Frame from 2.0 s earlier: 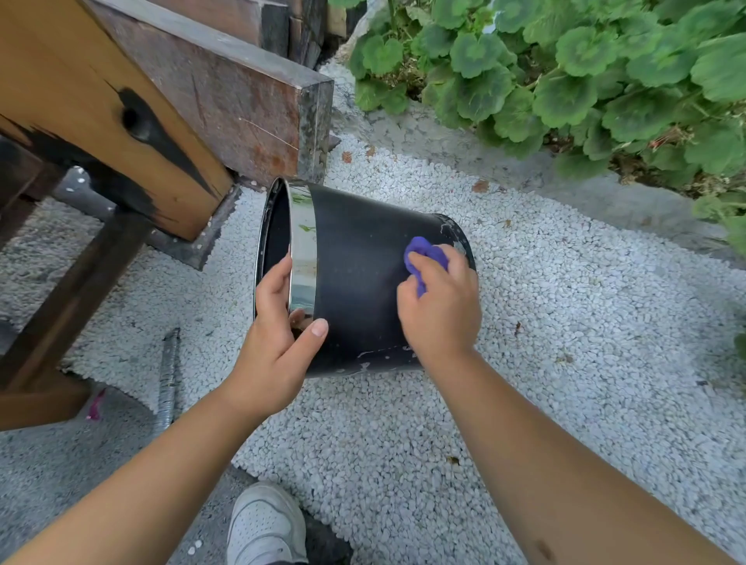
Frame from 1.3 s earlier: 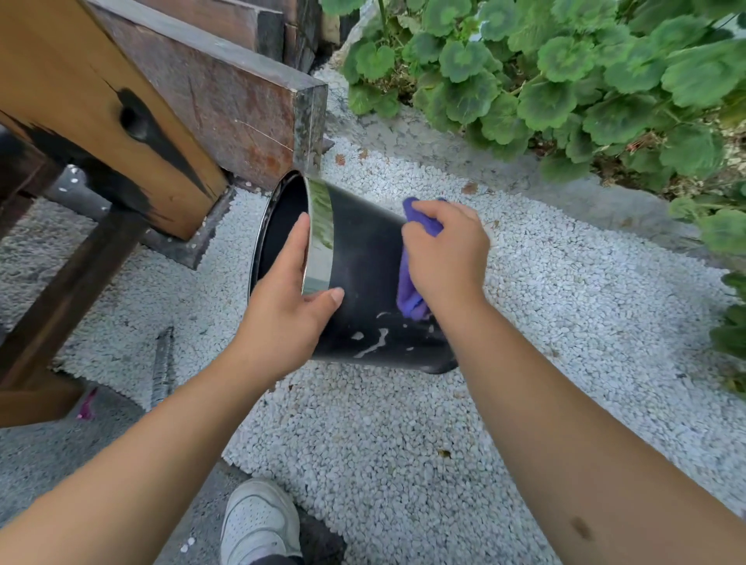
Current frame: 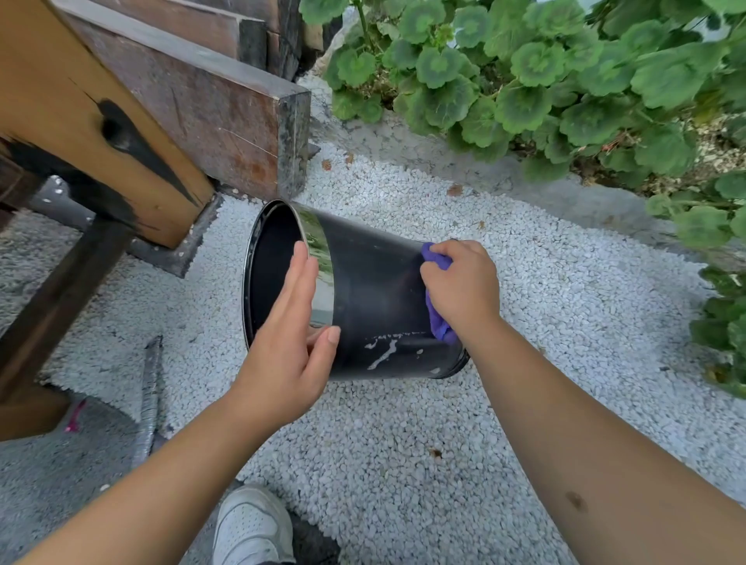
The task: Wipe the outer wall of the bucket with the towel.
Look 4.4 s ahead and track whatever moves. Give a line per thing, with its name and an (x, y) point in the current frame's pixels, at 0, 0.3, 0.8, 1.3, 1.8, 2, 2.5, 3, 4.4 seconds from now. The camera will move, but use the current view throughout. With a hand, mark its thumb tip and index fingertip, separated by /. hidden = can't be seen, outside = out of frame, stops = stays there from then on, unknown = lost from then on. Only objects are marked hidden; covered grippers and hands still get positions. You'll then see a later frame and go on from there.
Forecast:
black bucket with silver rim: (353, 291) (350, 285) (347, 276) (345, 277) (352, 276) (348, 272) (345, 277) (354, 275) (336, 269)
purple towel: (437, 291) (341, 260) (387, 261) (392, 263) (330, 262) (378, 260) (426, 272) (370, 224) (505, 228)
left hand: (333, 321)/(311, 248) (306, 284)/(290, 218) (271, 273)/(254, 216) (273, 263)/(255, 208) (273, 259)/(256, 207) (266, 257)/(251, 209) (289, 300)/(260, 231) (308, 264)/(265, 201) (262, 228)/(254, 215)
right hand: (432, 264)/(427, 250) (333, 224)/(326, 199) (380, 269)/(373, 250) (387, 239)/(383, 218) (318, 292)/(324, 262) (366, 279)/(365, 254) (415, 280)/(418, 256) (361, 238)/(359, 208) (523, 217)/(526, 205)

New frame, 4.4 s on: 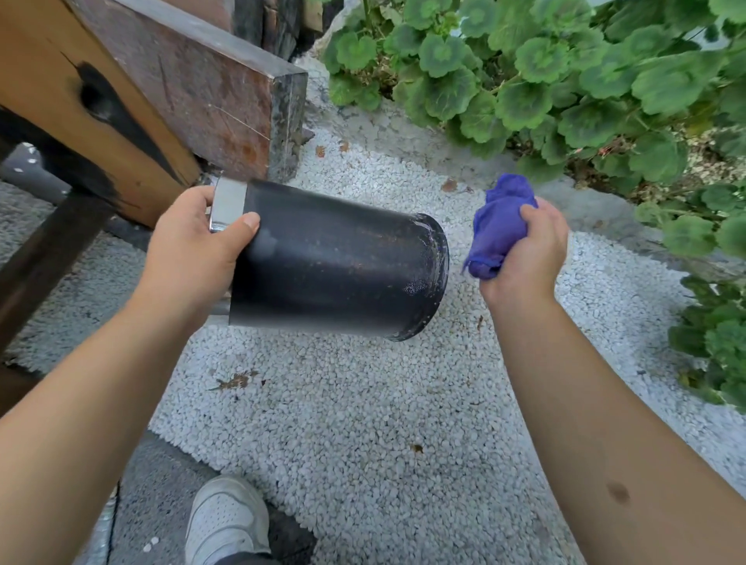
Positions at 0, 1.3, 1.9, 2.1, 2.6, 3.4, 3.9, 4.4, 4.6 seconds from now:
black bucket with silver rim: (326, 259) (344, 231) (323, 221) (317, 253) (333, 253) (328, 260) (330, 271) (336, 253) (335, 252)
purple towel: (499, 226) (440, 255) (433, 224) (425, 250) (431, 269) (430, 268) (436, 277) (430, 281) (422, 309)
left hand: (250, 211)/(243, 197) (267, 202)/(277, 216) (273, 209)/(260, 194) (274, 222)/(265, 205) (279, 260)/(281, 206) (293, 245)/(292, 239) (312, 319)/(299, 257) (298, 257)/(282, 178) (296, 257)/(281, 179)
right hand: (518, 215)/(522, 203) (416, 277)/(422, 258) (420, 222)/(419, 204) (413, 245)/(410, 229) (415, 275)/(414, 257) (418, 266)/(419, 246) (426, 272)/(424, 255) (418, 281)/(422, 263) (402, 309)/(415, 291)

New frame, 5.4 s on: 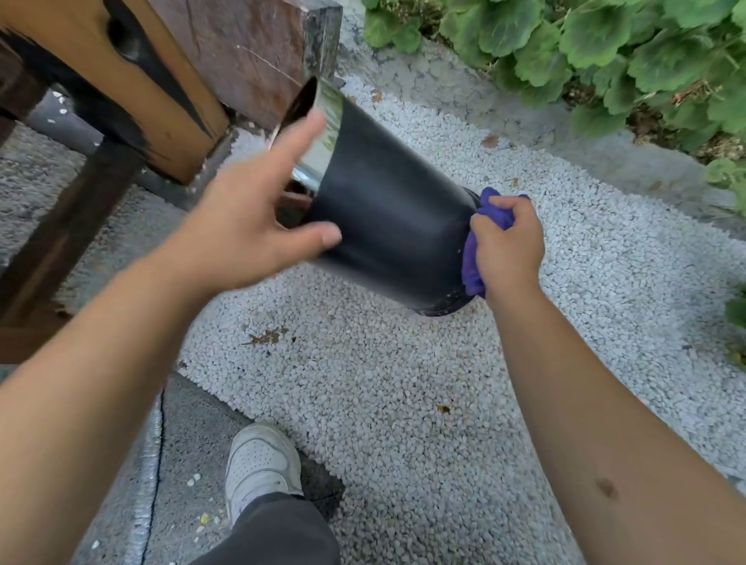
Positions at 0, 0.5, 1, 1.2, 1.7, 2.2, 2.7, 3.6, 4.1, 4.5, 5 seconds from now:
black bucket with silver rim: (379, 204) (379, 194) (395, 179) (388, 181) (381, 197) (388, 188) (372, 192) (360, 211) (370, 212) (373, 204) (381, 195)
purple towel: (485, 233) (484, 219) (477, 255) (492, 220) (493, 204) (482, 243) (481, 212) (468, 216) (463, 238) (471, 232) (487, 239)
left hand: (336, 233)/(321, 119) (332, 209)/(342, 133) (357, 184)/(312, 81) (347, 173)/(311, 87) (343, 190)/(332, 100) (353, 169)/(342, 73) (329, 222)/(290, 140) (345, 241)/(321, 148) (321, 255)/(310, 193) (323, 246)/(330, 183) (338, 262)/(346, 182)
right hand: (478, 219)/(485, 202) (481, 208)/(484, 192) (459, 245)/(482, 230) (478, 211)/(492, 195) (490, 187)/(494, 170) (450, 247)/(479, 224) (453, 219)/(479, 190) (448, 222)/(465, 194) (436, 251)/(458, 220) (447, 239)/(468, 211) (470, 234)/(494, 214)

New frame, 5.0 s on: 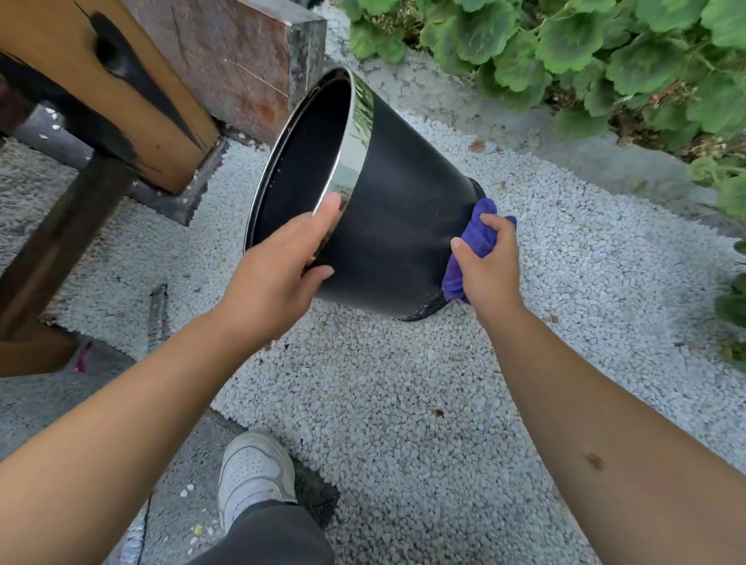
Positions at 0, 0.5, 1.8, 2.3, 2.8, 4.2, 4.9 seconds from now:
black bucket with silver rim: (364, 200) (349, 221) (345, 227) (350, 227) (358, 218) (346, 187) (346, 190)
purple towel: (473, 242) (455, 235) (440, 242) (447, 217) (454, 219) (461, 195) (469, 194)
left hand: (324, 268)/(328, 189) (325, 274)/(306, 169) (285, 267)/(264, 200) (296, 220)/(287, 135) (314, 184)/(289, 98) (307, 123)/(270, 113) (308, 117)/(276, 101)
right hand: (456, 238)/(480, 217) (437, 224)/(451, 204) (420, 249)/(436, 220) (433, 201)/(437, 183) (443, 202)/(444, 187) (442, 197)/(462, 172) (453, 203)/(468, 173)

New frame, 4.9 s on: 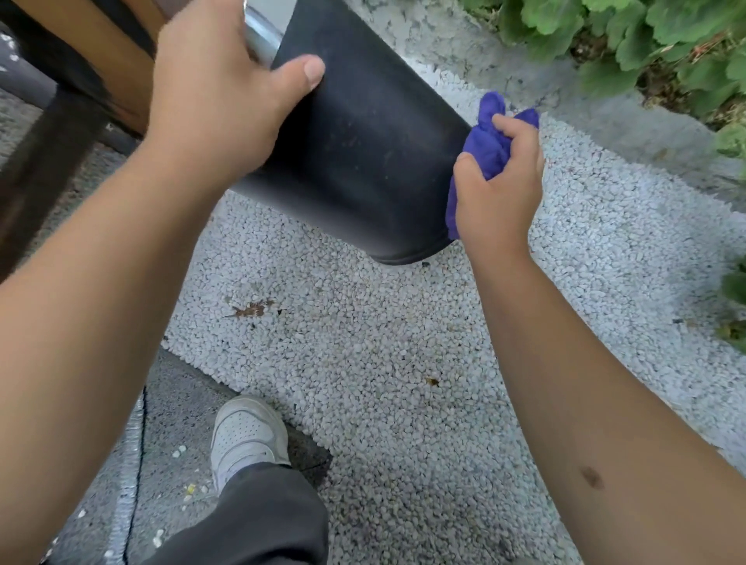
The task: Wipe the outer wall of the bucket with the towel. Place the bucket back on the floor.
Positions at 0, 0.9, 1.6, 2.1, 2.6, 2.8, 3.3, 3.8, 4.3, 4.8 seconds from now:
black bucket with silver rim: (350, 140) (358, 136) (383, 136) (399, 145) (437, 171) (435, 172) (434, 173) (405, 96) (390, 81) (380, 44)
purple towel: (486, 151) (472, 181) (444, 236) (356, 298) (387, 328) (486, 325) (594, 187) (574, 67) (544, 68) outside
left hand: (307, 43)/(269, 24) (332, 61)/(291, 36) (353, 73)/outside (443, 141)/(479, 30) (343, 162)/(298, 96) (332, 151)/(295, 135) (330, 191)/(337, 166) (299, 139)/(309, 102) (314, 68)/(275, 60) (402, 11)/outside
right hand: (467, 161)/(486, 127) (447, 185)/(480, 157) (413, 229)/(463, 214) (360, 273)/(379, 266) (367, 329)/(347, 305) (459, 320)/(443, 302) (557, 133)/(576, 149) (542, 81)/(560, 23) (507, 63)/(545, 30) outside

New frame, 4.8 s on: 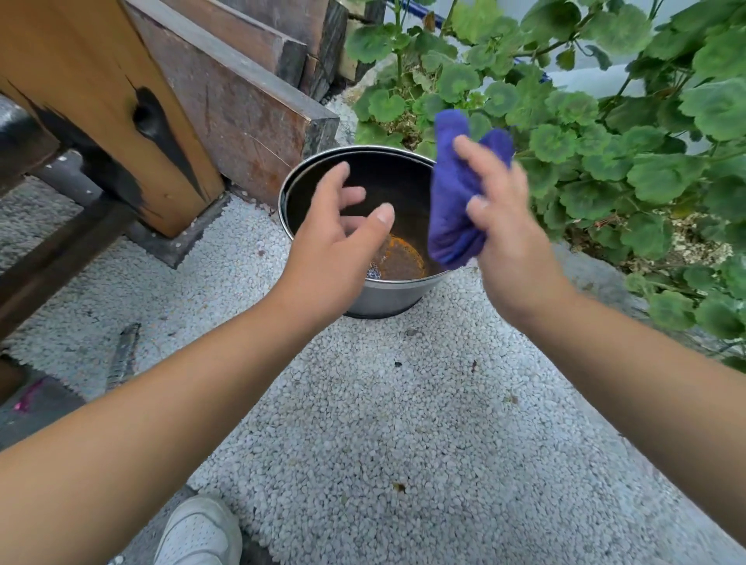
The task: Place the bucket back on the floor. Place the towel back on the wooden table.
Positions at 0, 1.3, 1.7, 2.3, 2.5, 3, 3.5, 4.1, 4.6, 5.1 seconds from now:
purple towel: (463, 189) (440, 295) (447, 279) (515, 133) outside hidden hidden hidden hidden hidden
left hand: (389, 210)/(351, 166) (389, 322)/(389, 270) (381, 295)/(377, 303) (412, 106)/(429, 131) unknown
right hand: (464, 212)/(454, 147) (475, 256)/(470, 230) (486, 246)/(494, 225) (604, 61)/(601, 22) unknown

